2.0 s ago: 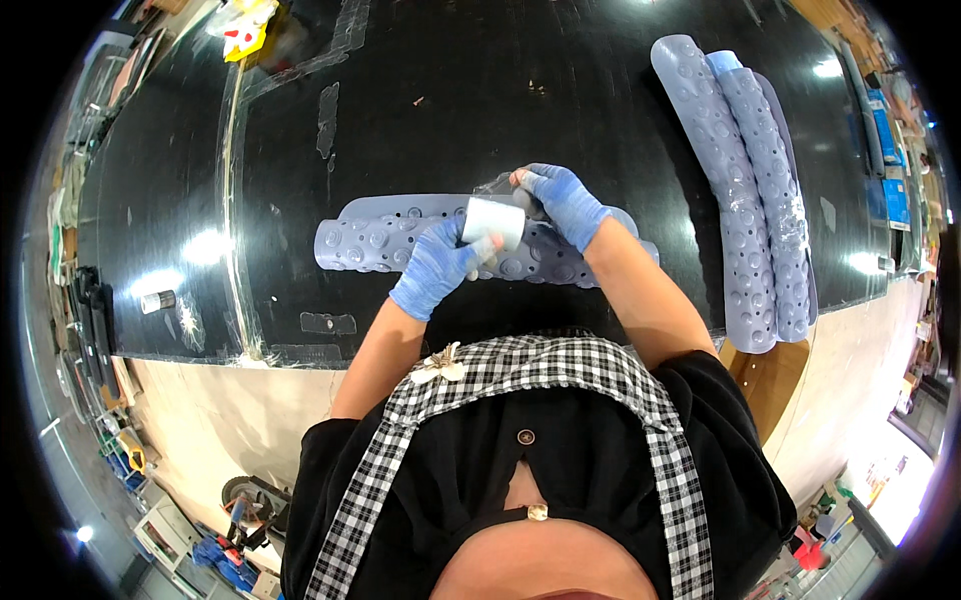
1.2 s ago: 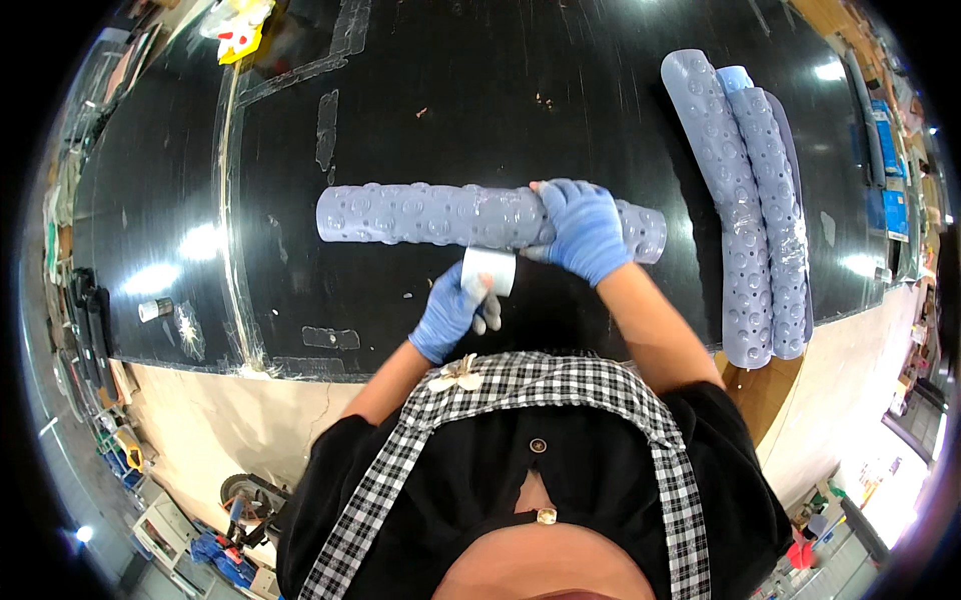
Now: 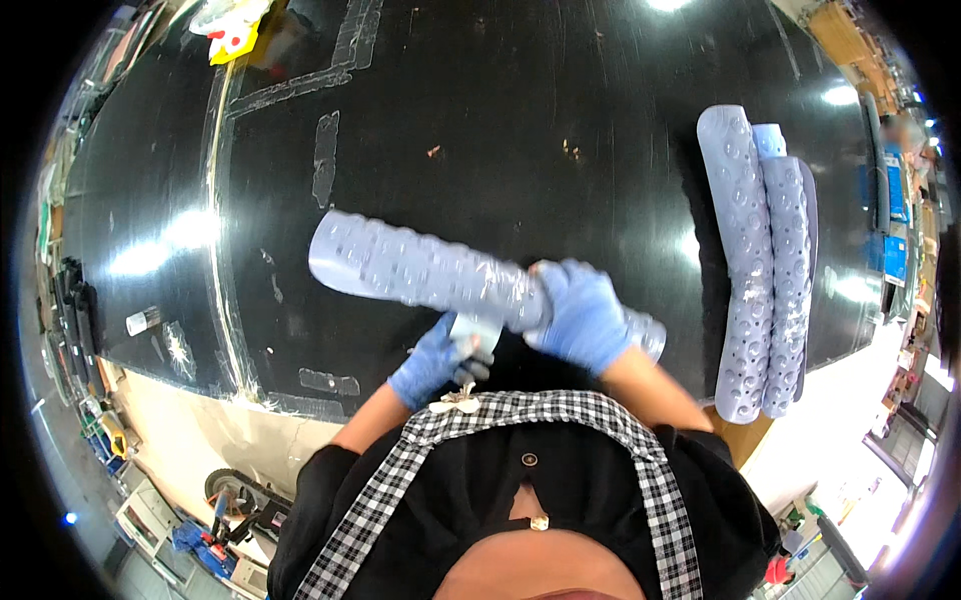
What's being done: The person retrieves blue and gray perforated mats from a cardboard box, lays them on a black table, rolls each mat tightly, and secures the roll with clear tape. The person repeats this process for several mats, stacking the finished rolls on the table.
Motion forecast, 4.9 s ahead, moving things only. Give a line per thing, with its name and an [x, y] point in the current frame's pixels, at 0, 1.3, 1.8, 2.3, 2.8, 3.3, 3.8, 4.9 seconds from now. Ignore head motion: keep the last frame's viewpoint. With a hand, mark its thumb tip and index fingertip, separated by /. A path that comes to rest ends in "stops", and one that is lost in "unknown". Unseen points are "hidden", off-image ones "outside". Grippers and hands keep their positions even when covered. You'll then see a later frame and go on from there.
gray perforated bath mat: [480, 286] [773, 251] [822, 282] [811, 276] stops
roll of clear tape: [476, 331] [266, 276] stops
gray perforated bath mat: hidden hidden hidden [702, 374] [662, 339] [777, 446] [794, 246] [493, 147]
left hand: [479, 330]/[482, 313] [277, 278]/[262, 271] [520, 347]/[529, 328] [646, 383]/[693, 354] [630, 387]/[675, 342] [660, 385]/[697, 353] [555, 235]/[592, 205] [366, 72]/[342, 46]
right hand: [532, 325]/[538, 259] [761, 330]/[812, 290] [816, 290]/[837, 282] [689, 415]/[684, 415] [630, 365]/[613, 367] [793, 458]/[794, 446] [656, 379]/[656, 348] [620, 297]/[628, 292]

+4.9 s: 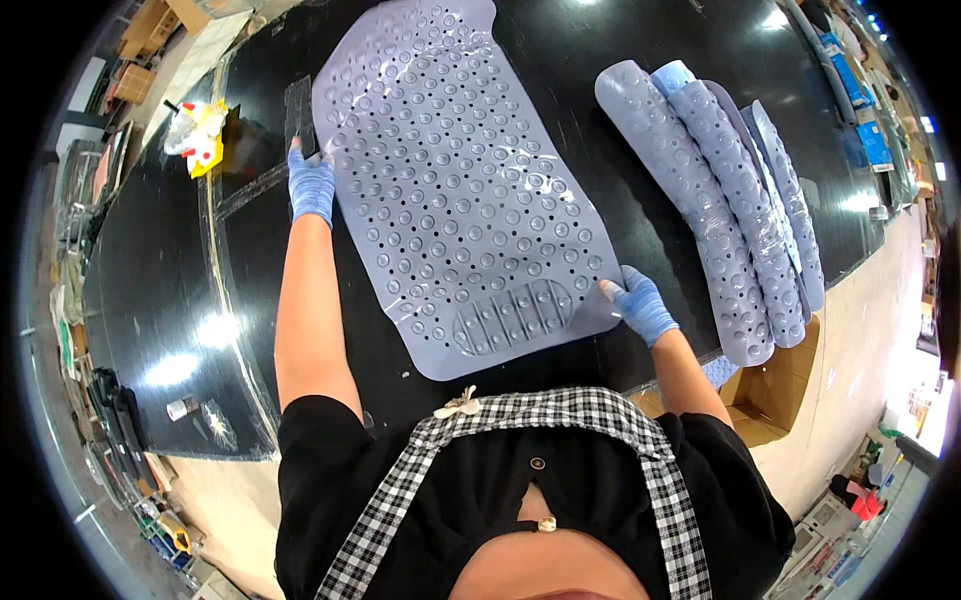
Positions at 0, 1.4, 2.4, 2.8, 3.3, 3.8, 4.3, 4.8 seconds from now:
gray perforated bath mat: [458, 187] [475, 242] [478, 245] [476, 246] [476, 238] [475, 239] [474, 239] [468, 214]
left hand: [337, 154]/[313, 137] [486, 369]/[492, 354] [488, 356]/[492, 342] [489, 350]/[480, 338] [483, 325]/[463, 324] [469, 314]/[442, 320] [474, 347]/[455, 328] [447, 274]/[429, 268]
right hand: [603, 285]/[614, 279] [522, 341]/[531, 325] [521, 345]/[527, 326] [518, 345]/[523, 327] [515, 314]/[546, 294] [518, 308]/[546, 284] [519, 318]/[535, 306] [499, 257]/[529, 243]

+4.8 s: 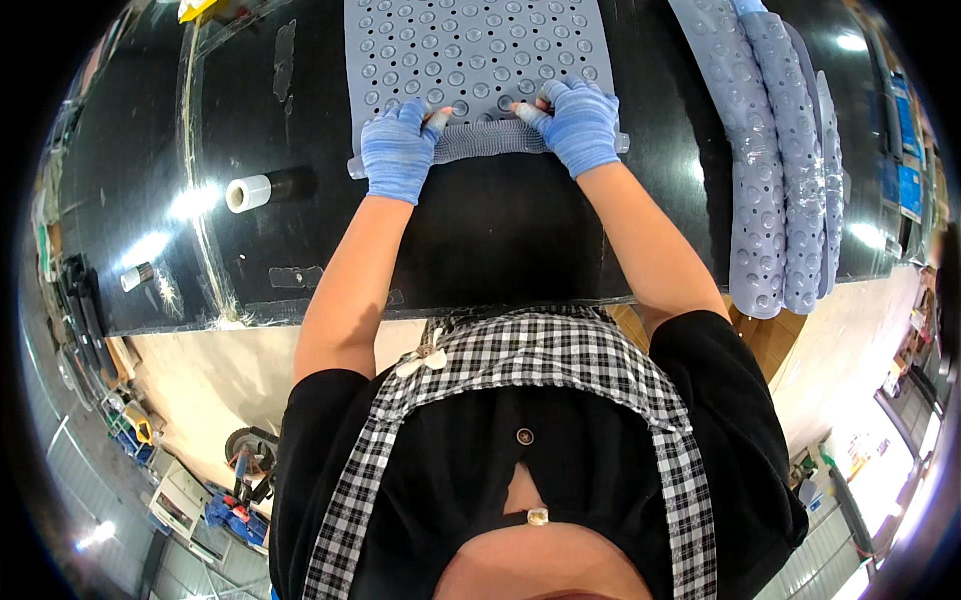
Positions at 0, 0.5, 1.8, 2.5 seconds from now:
gray perforated bath mat: [480, 67] [477, 42] outside [488, 123]
left hand: [444, 124]/[424, 115] [448, 120]/[423, 93] [466, 6]/outside [492, 232]/[483, 167]
right hand: [511, 114]/[547, 108] [504, 109]/[522, 88] outside [515, 198]/[514, 153]

